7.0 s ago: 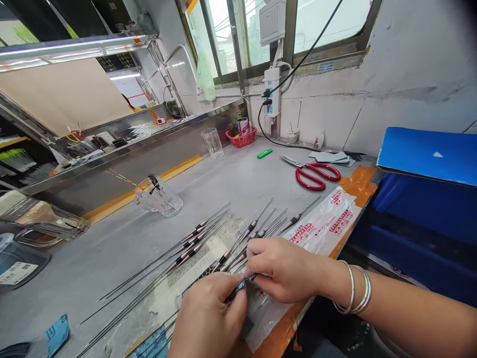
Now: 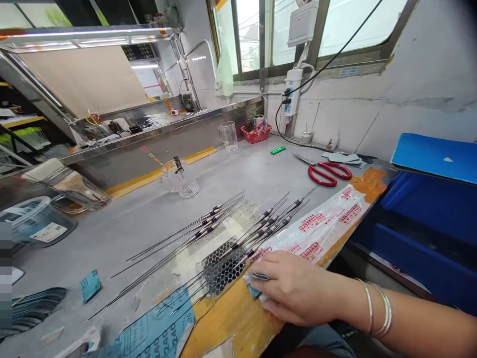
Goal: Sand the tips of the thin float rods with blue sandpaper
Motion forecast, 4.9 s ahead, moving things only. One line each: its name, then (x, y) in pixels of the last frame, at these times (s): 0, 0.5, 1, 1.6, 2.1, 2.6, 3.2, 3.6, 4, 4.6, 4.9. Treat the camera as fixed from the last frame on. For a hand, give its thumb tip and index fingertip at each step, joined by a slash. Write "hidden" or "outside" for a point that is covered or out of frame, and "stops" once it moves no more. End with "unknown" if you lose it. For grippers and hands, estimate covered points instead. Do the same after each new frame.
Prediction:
thin float rod with black and silver body: hidden (246, 258) (257, 253) (260, 252) (259, 253) stops
small folded blue sandpaper piece: (258, 277) (274, 241) (268, 228) (266, 232) stops
right hand: (264, 299)/(261, 293) (281, 260)/(277, 262) (279, 243)/(279, 246) (271, 247)/(268, 251) stops

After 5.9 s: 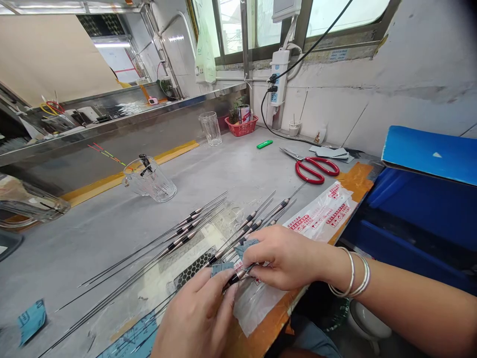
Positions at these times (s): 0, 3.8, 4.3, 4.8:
small folded blue sandpaper piece: (222, 267) outside hidden hidden
small folded blue sandpaper piece: (247, 247) (142, 356) (175, 324) (203, 296)
left hand: (231, 289)/(237, 279) outside unknown
right hand: (254, 268)/(250, 272) outside (174, 332)/(177, 326) (211, 294)/(210, 296)

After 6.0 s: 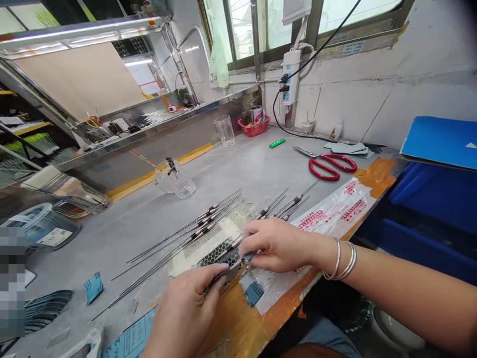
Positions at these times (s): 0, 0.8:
thin float rod with black and silver body: (233, 266) (250, 253)
small folded blue sandpaper piece: (221, 276) (243, 258)
small folded blue sandpaper piece: (248, 258) (261, 247)
left hand: (221, 277)/(231, 270) (246, 260)/(255, 260)
right hand: (252, 259)/(244, 259) (267, 244)/(263, 248)

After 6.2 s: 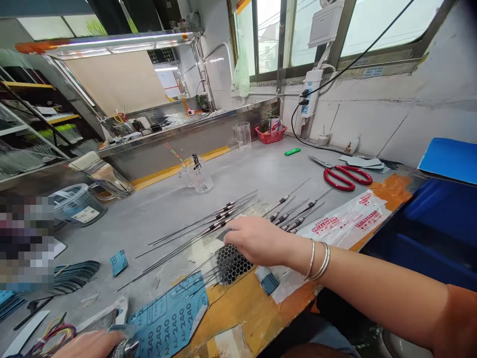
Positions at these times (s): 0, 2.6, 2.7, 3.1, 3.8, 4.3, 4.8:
small folded blue sandpaper piece: hidden hidden (212, 245) (230, 243) (258, 240) stops
small folded blue sandpaper piece: (225, 235) (264, 271) (266, 269) (285, 223) (274, 232) stops
right hand: (238, 240)/(235, 244) (273, 287)/(273, 286) (275, 284)/(273, 285) (292, 235)/(293, 239) (285, 242)/(281, 245) stops

